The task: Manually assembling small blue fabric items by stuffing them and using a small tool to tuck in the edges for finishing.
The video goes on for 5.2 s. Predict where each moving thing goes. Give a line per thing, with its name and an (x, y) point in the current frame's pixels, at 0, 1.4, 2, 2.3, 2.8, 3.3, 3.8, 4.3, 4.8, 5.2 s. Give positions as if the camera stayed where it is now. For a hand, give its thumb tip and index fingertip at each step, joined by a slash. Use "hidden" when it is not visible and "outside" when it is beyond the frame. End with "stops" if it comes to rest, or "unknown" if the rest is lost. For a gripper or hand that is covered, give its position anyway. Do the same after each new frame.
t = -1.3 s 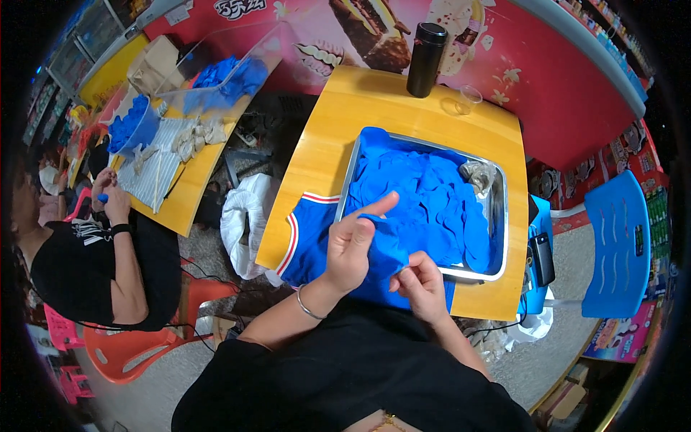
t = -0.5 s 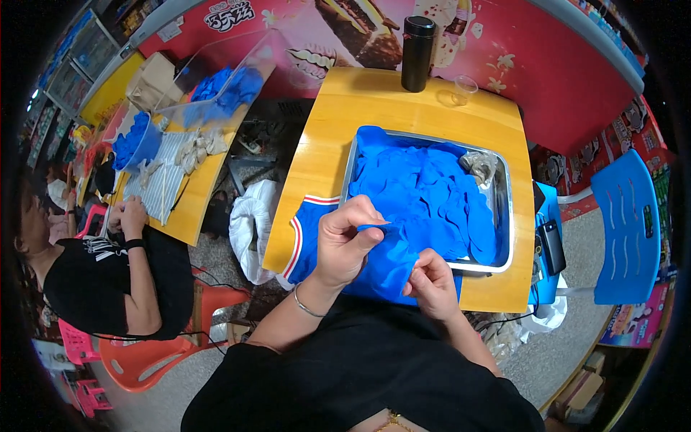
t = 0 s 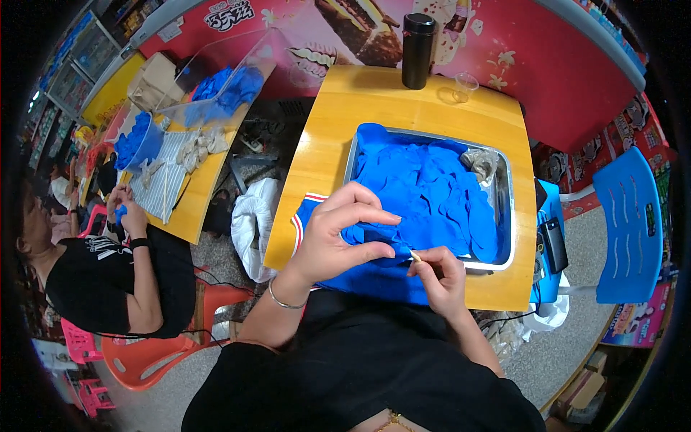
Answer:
blue fabric pouch: (387, 244) (389, 273) (391, 277) (392, 275) (390, 279) (386, 277) (389, 268) (386, 265) (396, 262) (388, 259)
thin wooden stick: (416, 256) hidden hidden (415, 270) (408, 264) (401, 257) hidden hidden hidden hidden
left hand: (397, 247)/(396, 219) (386, 260)/(382, 236) (392, 271)/(387, 250) (389, 271)/(385, 250) (392, 271)/(386, 255) (383, 264)/(387, 249) (378, 243)/(404, 230) (369, 240)/(400, 226) (371, 235)/(400, 213) (369, 230)/(395, 211)
right hand: (419, 260)/(416, 255) (414, 280)/(410, 276) (411, 284)/(404, 278) (414, 270)/(412, 262) (407, 282)/(402, 279) (406, 277)/(396, 276) (407, 263)/(404, 257) (402, 264)/(398, 256) (402, 259)/(407, 248) (396, 269)/(393, 261)

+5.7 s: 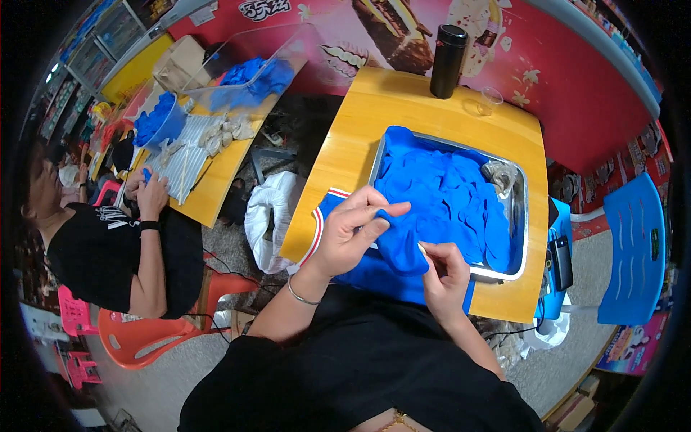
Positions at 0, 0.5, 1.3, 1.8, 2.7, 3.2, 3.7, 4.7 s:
blue fabric pouch: (402, 244) (405, 266) (392, 281) (350, 242) (401, 218) stops
thin wooden stick: (423, 252) (437, 240) (432, 259) (417, 270) (449, 281) stops
small clear bag of beige filling: (498, 176) (498, 176) (498, 176) (498, 176) (498, 176) (462, 233) (404, 240) (439, 238)
left hand: (391, 221)/(405, 206) (393, 249)/(403, 243) (374, 254)/(369, 258) (315, 223)/(325, 231) (381, 219)/(377, 200) (433, 230)/(443, 204) (401, 236)/(399, 224) (391, 232)/(405, 229)
right hand: (423, 253)/(425, 247) (421, 260)/(425, 249) (418, 273)/(421, 278) (439, 283)/(429, 266) (509, 173)/(505, 168) (496, 214)/(494, 206) (425, 242)/(416, 230) (433, 207)/(448, 204)

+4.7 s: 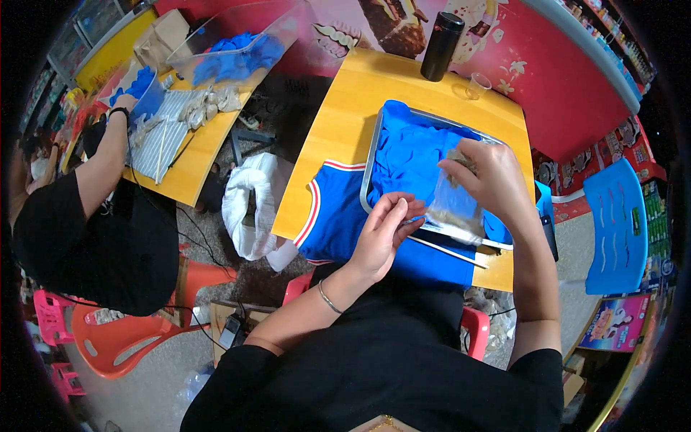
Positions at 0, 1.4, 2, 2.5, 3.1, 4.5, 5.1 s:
small clear bag of beige filling: (457, 201) (451, 203) (461, 208) (460, 206) (450, 215) (449, 214) (439, 216)
left hand: (402, 200)/(415, 197) (446, 210)/(447, 190) (443, 209)/(444, 207) (440, 190)/(446, 191) (446, 205)/(449, 205) (413, 173)/(414, 170) (421, 179)/(420, 169)
right hand: (450, 171)/(462, 169) (460, 172)/(458, 153) (474, 193)/(474, 175) (475, 203)/(479, 182) (440, 242)/(456, 180) (455, 224)/(453, 218) (444, 229)/(441, 221)

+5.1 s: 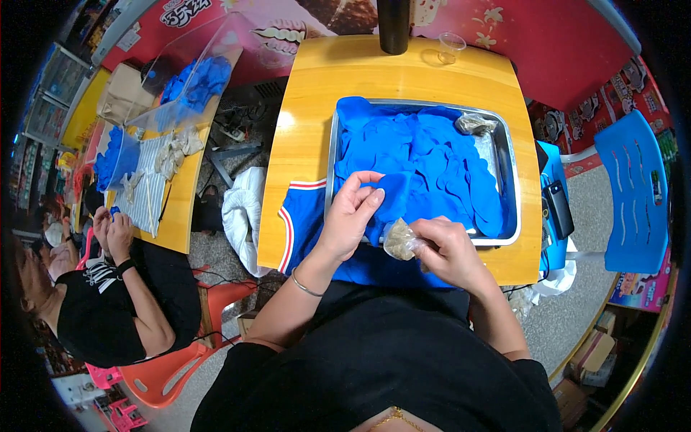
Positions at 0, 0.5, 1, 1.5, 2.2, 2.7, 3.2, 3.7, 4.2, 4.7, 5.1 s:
small clear bag of beige filling: (402, 240) (404, 240) (409, 232) (414, 227) (415, 229) (415, 227) (419, 221) (416, 217) (414, 220) (419, 219) (414, 223)
left hand: (386, 189)/(385, 176) (385, 191)/(385, 178) (394, 199)/(390, 179) (398, 220)/(396, 207) (400, 218)/(396, 209) (398, 219)/(393, 212) (407, 226)/(403, 207) (400, 210)/(399, 202) (398, 216)/(400, 201) (403, 218)/(398, 206) (398, 212)/(392, 209)
right hand: (416, 245)/(413, 237) (418, 244)/(415, 235) (418, 232)/(416, 216) (418, 222)/(418, 214) (417, 225)/(416, 213) (417, 228)/(419, 215) (420, 219)/(425, 206) (412, 223)/(420, 206) (420, 225)/(420, 206) stops

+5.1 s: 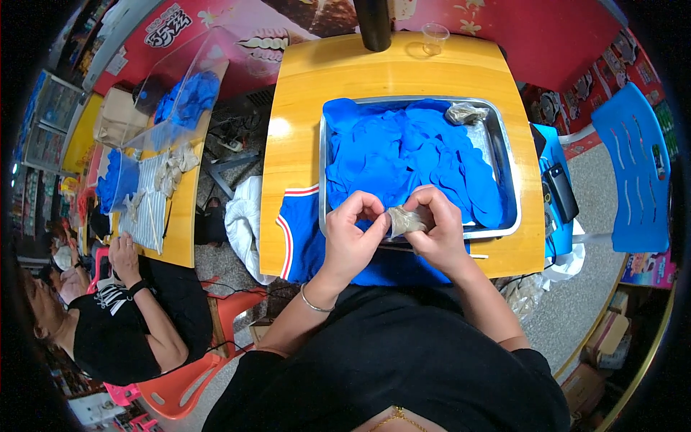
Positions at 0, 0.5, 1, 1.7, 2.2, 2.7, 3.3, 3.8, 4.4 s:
blue fabric pouch: (387, 197) (393, 198) (387, 203) (381, 203) (367, 218) (341, 230) (347, 240) (354, 240) (359, 255)
small clear bag of beige filling: (408, 221) (419, 223) (415, 228) (409, 229) (392, 243) (362, 249) (371, 254) (386, 246) (392, 245)
left hand: (391, 212)/(384, 209) (399, 223)/(392, 217) (396, 224)/(390, 222) (396, 229)/(393, 225) (382, 248)/(373, 236) (352, 254)/(342, 246) (356, 255)/(351, 255) (363, 253)/(355, 253) (360, 229)/(362, 227)
right hand: (413, 219)/(414, 202) (416, 218)/(423, 204) (412, 226)/(413, 210) (406, 223)/(405, 214) (386, 238)/(387, 227) (359, 246)/(363, 239) (364, 248)/(366, 246) (373, 243)/(375, 237) (383, 253)/(381, 224)

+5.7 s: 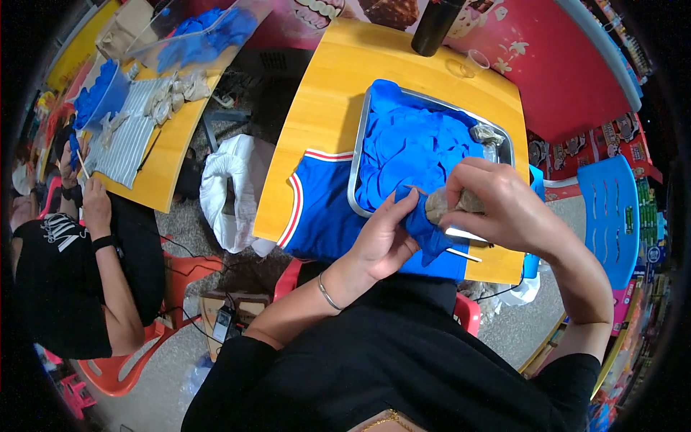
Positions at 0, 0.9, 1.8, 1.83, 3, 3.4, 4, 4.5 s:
blue fabric pouch: (423, 225) (412, 194) (418, 200) (420, 201) (427, 194) (420, 194) (426, 205) (428, 205)
left hand: (413, 188)/(431, 185) (422, 201)/(427, 196) (437, 210)/(426, 198) (440, 212)/(427, 198) (442, 198)/(431, 184) (432, 194)/(426, 186) (439, 206)/(434, 204) (436, 208)/(432, 193)
right hand: (453, 227)/(460, 200) (429, 210)/(444, 203) (432, 208)/(434, 200) (434, 206)/(437, 199) (436, 202)/(441, 196) (433, 207)/(440, 200) (429, 215)/(439, 207) (428, 206)/(449, 190)

